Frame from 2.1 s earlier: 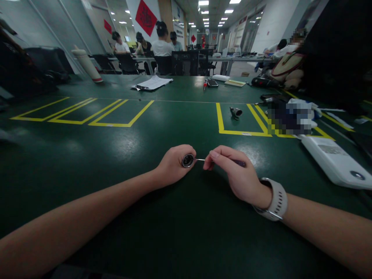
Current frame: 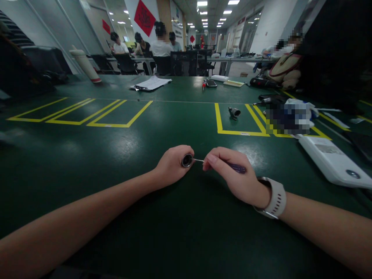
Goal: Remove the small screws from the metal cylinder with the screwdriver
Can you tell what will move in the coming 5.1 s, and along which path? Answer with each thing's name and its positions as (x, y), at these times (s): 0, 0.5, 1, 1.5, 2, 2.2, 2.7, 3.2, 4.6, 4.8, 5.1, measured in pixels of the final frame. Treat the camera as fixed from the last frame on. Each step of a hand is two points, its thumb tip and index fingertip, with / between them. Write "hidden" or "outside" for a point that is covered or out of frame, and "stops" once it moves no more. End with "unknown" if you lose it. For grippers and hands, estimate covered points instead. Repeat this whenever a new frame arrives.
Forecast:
purple-handled screwdriver: (224, 165) (221, 157) (220, 170) (220, 158) (220, 170) (220, 159) (219, 167) (219, 158) stops
right hand: (207, 157)/(204, 170) (209, 148)/(207, 162) (203, 163)/(202, 176) (209, 149)/(205, 161) (203, 165)/(201, 178) (208, 152)/(203, 164) (204, 161)/(200, 173) (209, 149)/(205, 162) (207, 152)/(203, 166) (209, 150)/(206, 164) (210, 149)/(208, 164)

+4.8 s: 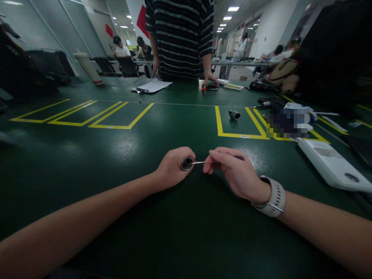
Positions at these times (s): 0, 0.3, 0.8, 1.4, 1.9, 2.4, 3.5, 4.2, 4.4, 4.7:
purple-handled screwdriver: (221, 160) (221, 160) (223, 158) (226, 156) (226, 156) (229, 154) (229, 155) (219, 174) (221, 172) (219, 177)
left hand: (192, 163)/(191, 166) (192, 164)/(191, 166) (193, 163)/(191, 165) (199, 169)/(197, 170) (199, 169)/(198, 170) (199, 171)/(198, 171) (198, 169)/(198, 168) (197, 166)/(193, 167) stops
right hand: (210, 152)/(207, 166) (211, 152)/(209, 167) (216, 149)/(215, 165) (215, 149)/(217, 162) (215, 149)/(217, 162) (217, 147)/(219, 160) (218, 146)/(220, 161) (202, 170)/(205, 183) (205, 168)/(207, 181) (204, 171)/(208, 185)

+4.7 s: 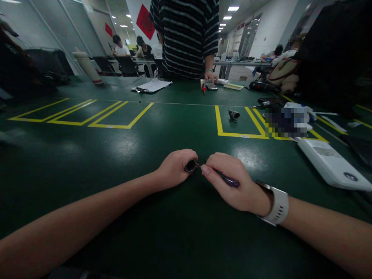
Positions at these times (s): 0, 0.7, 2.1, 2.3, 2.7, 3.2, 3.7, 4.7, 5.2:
purple-handled screwdriver: (220, 175) (223, 172) (224, 166) (223, 164) (222, 167) (218, 159) (221, 158) (225, 161) (226, 159)
right hand: (204, 170)/(208, 184) (207, 166)/(209, 180) (209, 158)/(210, 174) (210, 156)/(210, 171) (208, 159)/(207, 173) (213, 148)/(212, 160) (212, 149)/(213, 161) (211, 152)/(215, 167) (214, 149)/(220, 164)

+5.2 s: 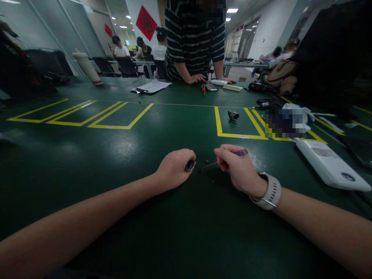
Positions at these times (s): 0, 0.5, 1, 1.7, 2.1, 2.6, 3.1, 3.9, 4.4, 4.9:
purple-handled screwdriver: (226, 160) (224, 160) (231, 151) (209, 159) (194, 178) (209, 142) (224, 132) (250, 107) hidden hidden
metal cylinder with shank: (190, 164) (190, 166) (192, 169) (193, 167) (187, 158) (204, 138) (221, 129) (225, 131) stops
left hand: (193, 164)/(193, 165) (195, 165)/(193, 166) (202, 173)/(200, 170) (193, 158)/(194, 151) (188, 152)/(192, 150) (190, 152)/(192, 152) (191, 153)/(193, 153) (190, 151)/(193, 151) stops
right hand: (214, 149)/(220, 164) (210, 152)/(216, 167) (221, 142)/(223, 154) (197, 165)/(198, 155) (191, 175)/(186, 166) (207, 143)/(203, 140) (222, 133)/(219, 129) (244, 103)/(242, 102) (252, 109)/(251, 105) (251, 109)/(249, 105)

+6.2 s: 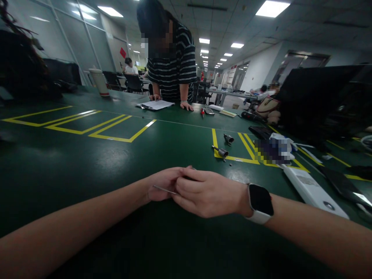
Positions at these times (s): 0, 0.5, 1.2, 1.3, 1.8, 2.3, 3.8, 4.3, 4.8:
purple-handled screwdriver: (179, 195) (222, 180) (219, 190) (218, 191) (218, 180) (220, 183) (227, 194) (230, 195) (226, 200)
metal cylinder with shank: (189, 170) (191, 160) (191, 178) (191, 178) (191, 182) (192, 190) (197, 194) (197, 193) (197, 191)
left hand: (192, 164)/(192, 173) (198, 166)/(196, 163) (195, 184)/(191, 182) (195, 183)/(190, 182) (196, 184)/(191, 185) (195, 188)/(193, 190) (191, 192)/(194, 192) (193, 190)/(194, 190) (194, 188)/(194, 188)
right hand: (183, 201)/(178, 196) (211, 184)/(200, 173) (206, 190)/(203, 191) (206, 191)/(202, 191) (210, 179)/(209, 181) (211, 183)/(210, 184) (220, 192)/(221, 195) (221, 192)/(223, 196) (213, 199)/(210, 198)

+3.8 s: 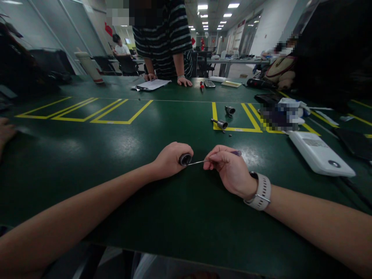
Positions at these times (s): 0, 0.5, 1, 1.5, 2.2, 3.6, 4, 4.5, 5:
purple-handled screwdriver: (217, 158) (220, 158) (214, 163) (210, 164) (211, 155) (204, 150) (209, 152) (204, 164) (206, 160)
metal cylinder with shank: (185, 159) (185, 158) (184, 156) (184, 154) (183, 151) stops
left hand: (186, 161)/(189, 162) (188, 160)/(188, 160) (189, 158)/(188, 158) (187, 157)/(187, 156) (185, 153)/(186, 153) (184, 150)/(185, 152) (184, 151)/(185, 151) (185, 150)/(185, 151) (188, 151)/(185, 151)
right hand: (210, 157)/(211, 159) (211, 157)/(212, 160) (201, 163)/(199, 162) (201, 164)/(192, 165) (203, 154)/(194, 155) (206, 145)/(200, 146) (210, 146)/(206, 151) (203, 173)/(202, 179) (197, 161)/(190, 163)

